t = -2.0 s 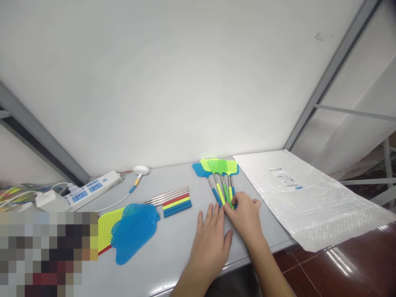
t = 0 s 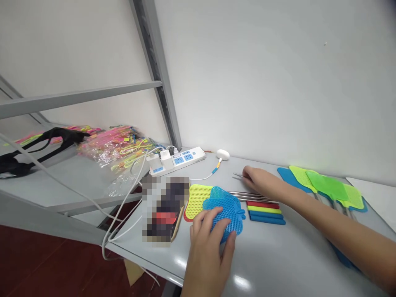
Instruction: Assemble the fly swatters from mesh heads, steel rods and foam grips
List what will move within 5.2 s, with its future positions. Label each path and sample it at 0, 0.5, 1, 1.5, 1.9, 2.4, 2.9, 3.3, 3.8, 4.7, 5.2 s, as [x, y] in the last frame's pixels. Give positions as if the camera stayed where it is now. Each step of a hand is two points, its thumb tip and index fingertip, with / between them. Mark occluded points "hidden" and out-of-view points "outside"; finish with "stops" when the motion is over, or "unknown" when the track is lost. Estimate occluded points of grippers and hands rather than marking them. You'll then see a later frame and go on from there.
telescopic steel rod: [258, 184] [293, 228] [296, 231] [309, 240] [308, 261] outside outside outside [351, 249] [331, 248] [333, 247]
blue foam grip: [267, 220] [267, 220] [265, 218] [276, 231] [281, 262] [299, 271] [296, 267] [325, 255] [321, 277] [317, 279] [322, 275]
left hand: [228, 233]/[233, 224] [230, 232]/[231, 213] [234, 238]/[233, 221] [237, 240]/[244, 235] [302, 267]/[296, 245] [312, 274]/[300, 290] [315, 274]/[303, 288] [348, 266]/[331, 273] [304, 280]/[307, 249] [299, 267]/[302, 241] [373, 249]/[370, 265]
right hand: [244, 177]/[244, 179] [268, 227]/[264, 224] [271, 227]/[268, 222] [281, 235]/[281, 237] [286, 264]/[283, 265] outside outside outside [343, 229]/[316, 239] [314, 229]/[302, 248] [305, 253]/[288, 245]

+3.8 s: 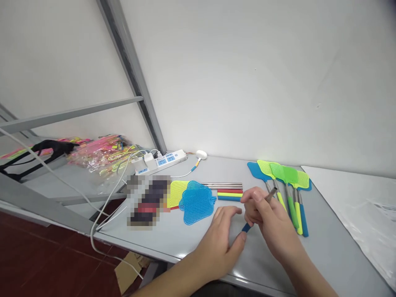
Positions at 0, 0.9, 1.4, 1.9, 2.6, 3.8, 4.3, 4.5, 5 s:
telescopic steel rod: [262, 207] [254, 210] [252, 208] [248, 210] [246, 211] [236, 216] [230, 226] [231, 227] [230, 231]
blue foam grip: [246, 229] [240, 228] [248, 227] [256, 226] [258, 226] [256, 237] [256, 245] [258, 245] [257, 248]
blue mesh swatter head: [198, 205] [198, 205] [198, 205] [198, 205] [198, 205] [201, 210] [199, 213] stops
left hand: [241, 237]/[244, 215] [232, 225]/[235, 208] [258, 199]/[263, 212] [257, 202]/[259, 218] [252, 202]/[258, 214] [207, 220]/[210, 205] [213, 229]/[210, 204] [209, 225]/[211, 204] [211, 230]/[211, 204]
right hand: [254, 193]/[243, 205] [241, 198]/[237, 213] [235, 214]/[227, 212] [240, 226]/[230, 216] [244, 223]/[237, 223] [253, 239]/[246, 224] [250, 244]/[243, 233] [250, 245]/[244, 236] [250, 249]/[242, 239]

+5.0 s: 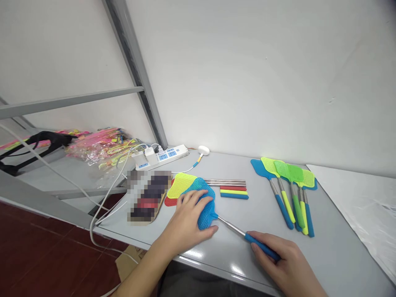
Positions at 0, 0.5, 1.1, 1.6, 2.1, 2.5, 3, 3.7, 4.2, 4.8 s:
telescopic steel rod: [233, 228] [231, 234] [232, 231] [259, 212] [279, 201] [261, 204] [239, 228] [241, 232] [248, 236] [247, 241]
blue foam grip: [262, 247] [263, 253] [263, 250] [277, 242] [293, 237] [278, 237] [265, 249] [268, 253] [273, 254] [280, 270]
blue mesh swatter head: [200, 210] [198, 215] [196, 226] [204, 222] [262, 221] [240, 215] [197, 201] [198, 201] [206, 201] [197, 202]
left hand: [213, 226]/[214, 200] [208, 227]/[216, 205] [186, 196]/[183, 183] [194, 190]/[193, 192] [246, 194]/[238, 182] [251, 224]/[244, 213] [208, 206]/[207, 198] [215, 209]/[220, 208] [225, 212]/[230, 217] [216, 218]/[225, 219]
right hand: [254, 246]/[246, 236] [256, 254]/[244, 244] [255, 252]/[244, 241] [261, 245]/[266, 252] [278, 228]/[273, 234] [271, 234]/[263, 231] [254, 248]/[251, 256] [254, 251]/[251, 256] [263, 247]/[257, 260] [270, 276]/[258, 258]

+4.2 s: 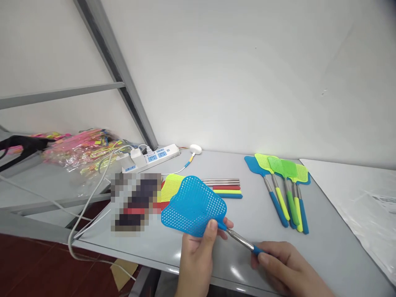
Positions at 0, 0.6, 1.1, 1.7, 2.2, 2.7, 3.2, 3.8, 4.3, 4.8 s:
telescopic steel rod: [241, 240] [240, 248] [245, 280] outside outside outside outside [213, 272] [267, 273] [242, 278]
blue foam grip: [267, 258] [275, 278] outside hidden hidden hidden hidden outside outside outside
blue mesh swatter head: [194, 207] [184, 209] [186, 229] [228, 242] [245, 253] [197, 249] [136, 230] [89, 207] [149, 204] [79, 217]
left hand: [215, 218]/[222, 222] [206, 225]/[216, 225] [213, 258]/[228, 255] [260, 295]/[265, 279] outside [234, 289]/[233, 272] [174, 260]/[183, 242] [151, 236]/[166, 234] [239, 258]/[247, 252] [175, 252]/[186, 246]
right hand: [257, 251]/[251, 265] [265, 286]/[252, 265] outside outside outside outside outside outside [290, 295]/[287, 286] outside

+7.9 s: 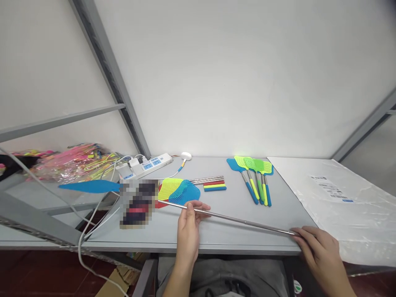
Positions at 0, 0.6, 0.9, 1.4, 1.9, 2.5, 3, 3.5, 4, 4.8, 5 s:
telescopic steel rod: [212, 214] [223, 191] [226, 193] [234, 194] [231, 199] [270, 196] [256, 208] [197, 202] [204, 211] [254, 170] [263, 172]
blue foam grip: [343, 228] [327, 202] [327, 200] [335, 203] [329, 202] [326, 207] [322, 217] [248, 202] [232, 220] [266, 188] [271, 186]
blue mesh swatter head: [92, 186] [107, 178] [110, 179] [120, 178] [116, 192] [198, 181] [186, 193] [134, 200] [161, 197] [241, 149] [252, 157]
left hand: [190, 203]/[201, 204] [185, 184]/[195, 184] [126, 185]/[137, 183] [144, 183]/[151, 181] [129, 185]/[137, 173] [214, 177]/[218, 165] [198, 189]/[204, 177] [148, 195]/[158, 181] [175, 197]/[196, 193] [226, 208]/[228, 199] [228, 212]/[231, 204]
right hand: [297, 237]/[294, 230] [276, 199]/[271, 193] [283, 200]/[279, 195] [287, 200]/[283, 196] [277, 202]/[275, 198] [279, 200]/[276, 200] [244, 208]/[250, 213] [244, 206]/[243, 200] [240, 223]/[233, 217] [264, 193]/[263, 188] [272, 188]/[271, 186]

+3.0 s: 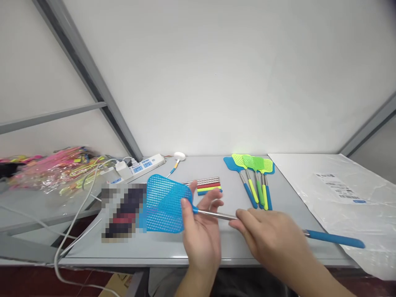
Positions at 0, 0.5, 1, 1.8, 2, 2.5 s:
telescopic steel rod: [251, 222] [184, 213] [191, 224] [252, 171] [262, 173] [253, 170]
blue foam grip: [335, 239] [243, 211] [225, 233] [265, 192] [272, 188] [260, 182]
blue mesh swatter head: [167, 205] [107, 215] [138, 210] [237, 148] [250, 156] [245, 158]
left hand: [182, 200]/[191, 184] [126, 207]/[139, 189] [157, 208]/[182, 203] [219, 217]/[222, 205] [222, 221]/[226, 211] [222, 220]/[226, 213]
right hand: [236, 222]/[245, 226] [238, 216]/[237, 208] [234, 237]/[226, 228] [263, 198]/[262, 191] [272, 191]/[271, 188] [259, 181]/[260, 176]

